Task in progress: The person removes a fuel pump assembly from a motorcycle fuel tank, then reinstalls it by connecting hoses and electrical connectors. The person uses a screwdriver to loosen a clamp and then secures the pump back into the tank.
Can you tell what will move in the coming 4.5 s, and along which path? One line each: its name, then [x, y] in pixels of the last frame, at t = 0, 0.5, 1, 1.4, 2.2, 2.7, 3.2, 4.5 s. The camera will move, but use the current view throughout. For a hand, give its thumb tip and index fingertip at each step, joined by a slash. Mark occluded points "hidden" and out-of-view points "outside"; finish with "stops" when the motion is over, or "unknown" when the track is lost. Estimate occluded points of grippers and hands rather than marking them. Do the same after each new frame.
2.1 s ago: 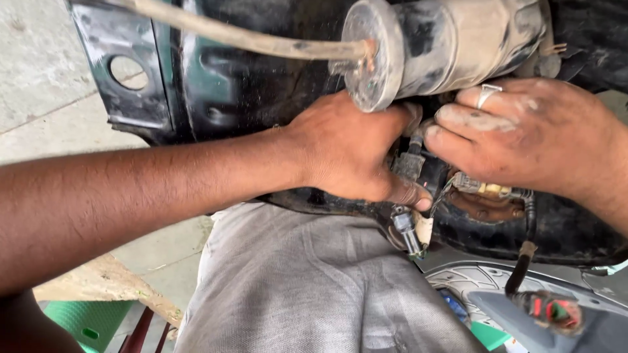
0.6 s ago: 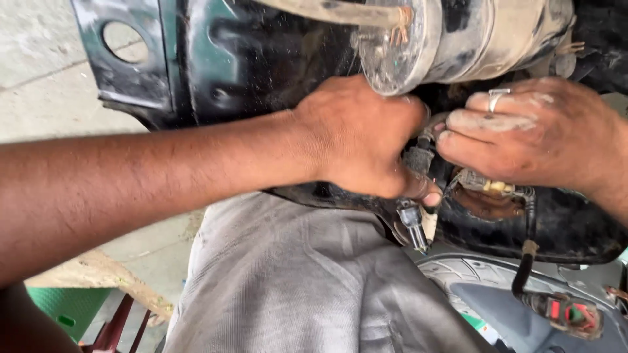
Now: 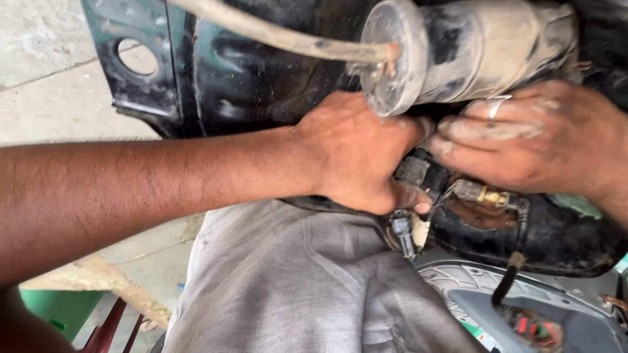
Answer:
black and blue motorcycle fuel tank: [417, 98] [418, 91] [424, 94] [434, 95] [436, 97] [435, 86] [433, 87] [476, 89]
left hand: [419, 208]/[409, 136] [426, 206]/[407, 137] [430, 205]/[412, 132] [431, 206]/[417, 130] [428, 208]/[416, 134] [427, 206]/[416, 132] [435, 192]/[433, 112] [442, 168]/[432, 110]
right hand: [465, 143]/[444, 136] [459, 143]/[446, 135] [467, 140]/[450, 134] [478, 144]/[454, 132] [481, 145]/[459, 133] [499, 178]/[487, 128] [471, 166]/[469, 130] [531, 175]/[532, 148]

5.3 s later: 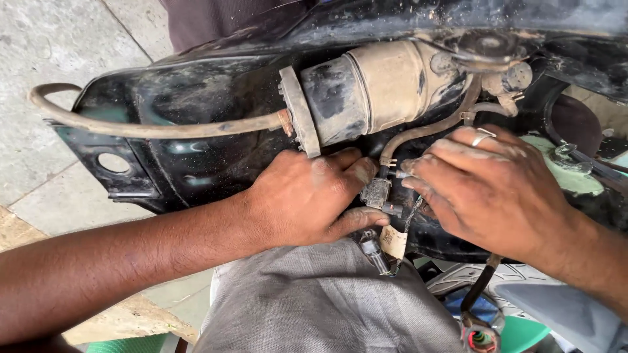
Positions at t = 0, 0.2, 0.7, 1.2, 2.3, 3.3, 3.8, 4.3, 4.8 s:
black and blue motorcycle fuel tank: [383, 127] [384, 129] [377, 126] [391, 122] [391, 128] [391, 122] [393, 120] stops
thin grey rubber hose: [403, 175] [399, 175] [401, 173] [439, 169] [442, 150] [438, 151] [442, 150] [450, 155] [461, 161]
left hand: [382, 229]/[359, 171] [380, 229]/[360, 171] [377, 228]/[360, 174] [380, 228]/[357, 175] [385, 204]/[389, 167] [378, 195]/[386, 161] [377, 190]/[380, 156] [380, 189]/[373, 155] [362, 188]/[370, 152]
right hand: [421, 192]/[423, 170] [416, 192]/[411, 166] [421, 193]/[416, 172] [469, 174]/[457, 147] [475, 154]/[449, 118] [480, 146]/[457, 106] [496, 132]/[472, 109] [484, 130]/[470, 112] [490, 136]/[495, 132]

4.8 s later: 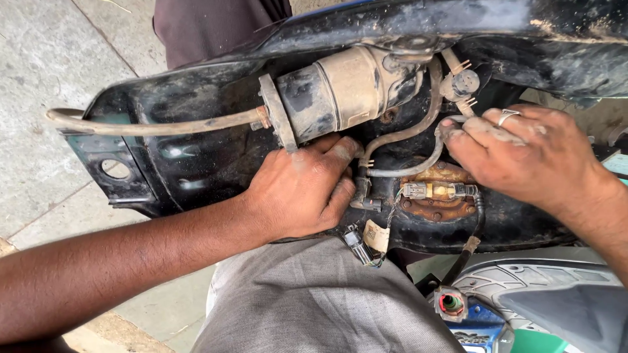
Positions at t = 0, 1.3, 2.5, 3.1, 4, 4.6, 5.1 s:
black and blue motorcycle fuel tank: [373, 123] [370, 131] [352, 120] [367, 117] [390, 116] [380, 117] [372, 124]
thin grey rubber hose: [435, 155] [393, 171] [403, 167] [408, 165] [427, 107] [423, 105] [395, 166]
left hand: [346, 182]/[352, 151] [359, 187]/[361, 153] [360, 188]/[349, 177] [380, 186]/[382, 151] [374, 167]/[367, 134] [368, 164]/[374, 125] [358, 187]/[376, 161]
right hand: [457, 130]/[461, 126] [397, 189]/[397, 162] [396, 186]/[404, 163] [407, 185]/[412, 158] [393, 179]/[404, 154] [385, 184]/[399, 167] [386, 183]/[393, 161]

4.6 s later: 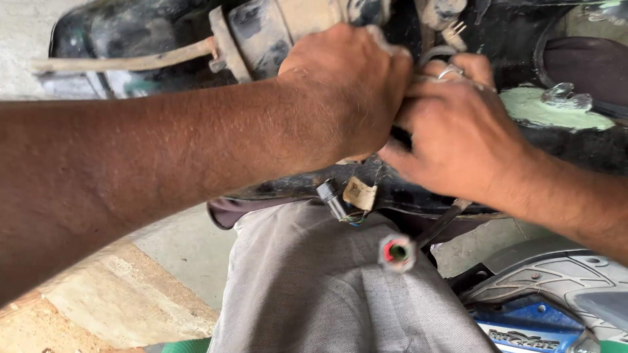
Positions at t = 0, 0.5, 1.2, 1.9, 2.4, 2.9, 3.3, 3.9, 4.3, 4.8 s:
black and blue motorcycle fuel tank: [368, 74] [353, 83] [351, 81] [352, 74] [373, 66] [381, 53] [410, 44] [443, 56] [441, 48] [416, 74]
dusty cylindrical canister with tan hose: [285, 24] [285, 24] [285, 24] [285, 24] [285, 24] [285, 24] outside [359, 34] [358, 29] [349, 39]
thin grey rubber hose: [428, 55] [394, 133] [391, 133] [384, 132] [438, 100] stops
small round valve with hose clips: [444, 8] [444, 8] [444, 8] [444, 8] [444, 8] outside [499, 2] [501, 16] [511, 19] [497, 53]
left hand: [352, 130]/[361, 84] [334, 156]/[354, 125] [328, 161]/[342, 122] [334, 157]/[346, 109] [350, 171]/[356, 115] [333, 157]/[354, 131] [443, 33]/outside [452, 30]/outside [425, 46]/outside [421, 36]/outside
right hand: [381, 154]/[398, 133] [379, 153]/[387, 126] [376, 151]/[381, 122] [388, 143]/[389, 113] [615, 35]/[601, 22] [466, 55]/[494, 53] [477, 57]/[504, 57] [483, 71]/[510, 73] [489, 87]/[516, 62] [500, 91]/[508, 58]

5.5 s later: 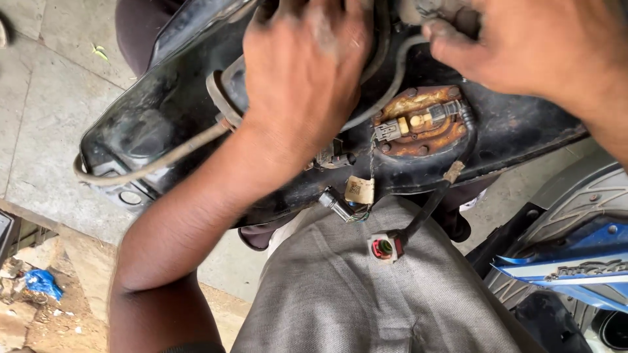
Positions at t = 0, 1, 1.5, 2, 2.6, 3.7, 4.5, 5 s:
black and blue motorcycle fuel tank: [339, 78] [345, 72] [338, 79] [336, 70] [340, 70] [336, 65] [343, 59] [358, 68]
dusty cylindrical canister with tan hose: [294, 59] [323, 55] [317, 52] [326, 38] [337, 35] [345, 30] [337, 37] [340, 73]
small round valve with hose clips: [424, 8] [448, 10] [437, 19] [445, 26] [442, 29] hidden outside [432, 20]
left hand: [339, 37]/outside [332, 57]/outside [325, 44]/outside [337, 67]/outside [345, 42]/outside [318, 37]/outside [348, 61]/outside [359, 91]/outside
right hand: [429, 42]/[459, 8] [440, 61]/[471, 50] [423, 63]/[487, 52] [446, 30]/[410, 14] [429, 43]/[398, 24] [425, 5]/[430, 13] [407, 19]/[418, 1] [419, 45]/[427, 12]

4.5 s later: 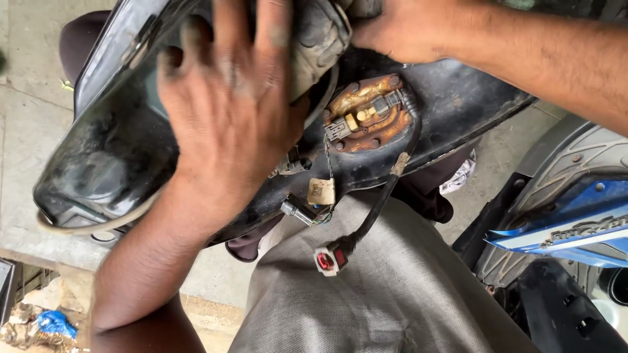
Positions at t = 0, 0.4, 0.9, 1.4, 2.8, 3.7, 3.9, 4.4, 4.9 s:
black and blue motorcycle fuel tank: [294, 83] [307, 92] [307, 97] [306, 92] [290, 107] [288, 102] [289, 98] [289, 100] [283, 98]
dusty cylindrical canister with tan hose: [285, 64] [291, 95] [287, 95] [291, 113] [276, 99] [264, 87] [259, 87] [249, 90] [212, 102]
small round valve with hose clips: [363, 6] [375, 33] [368, 40] [358, 40] [361, 17] [349, 10] [345, 8] [343, 24] [333, 13]
left hand: [295, 87]/outside [310, 114]/[259, 37] [325, 124]/[272, 17] [322, 112]/[295, 40] [282, 94]/[268, 23] [266, 105]/[247, 41] [278, 106]/[238, 29] [285, 102]/[234, 20] [270, 70]/[248, 8]
right hand: [354, 34]/[363, 15] [366, 60]/[368, 28] [369, 58]/[386, 24] [360, 61]/[365, 11] [362, 35]/[375, 14] [358, 27]/[374, 24] [376, 29]/[374, 21] [335, 51]/[348, 8] [335, 28]/outside

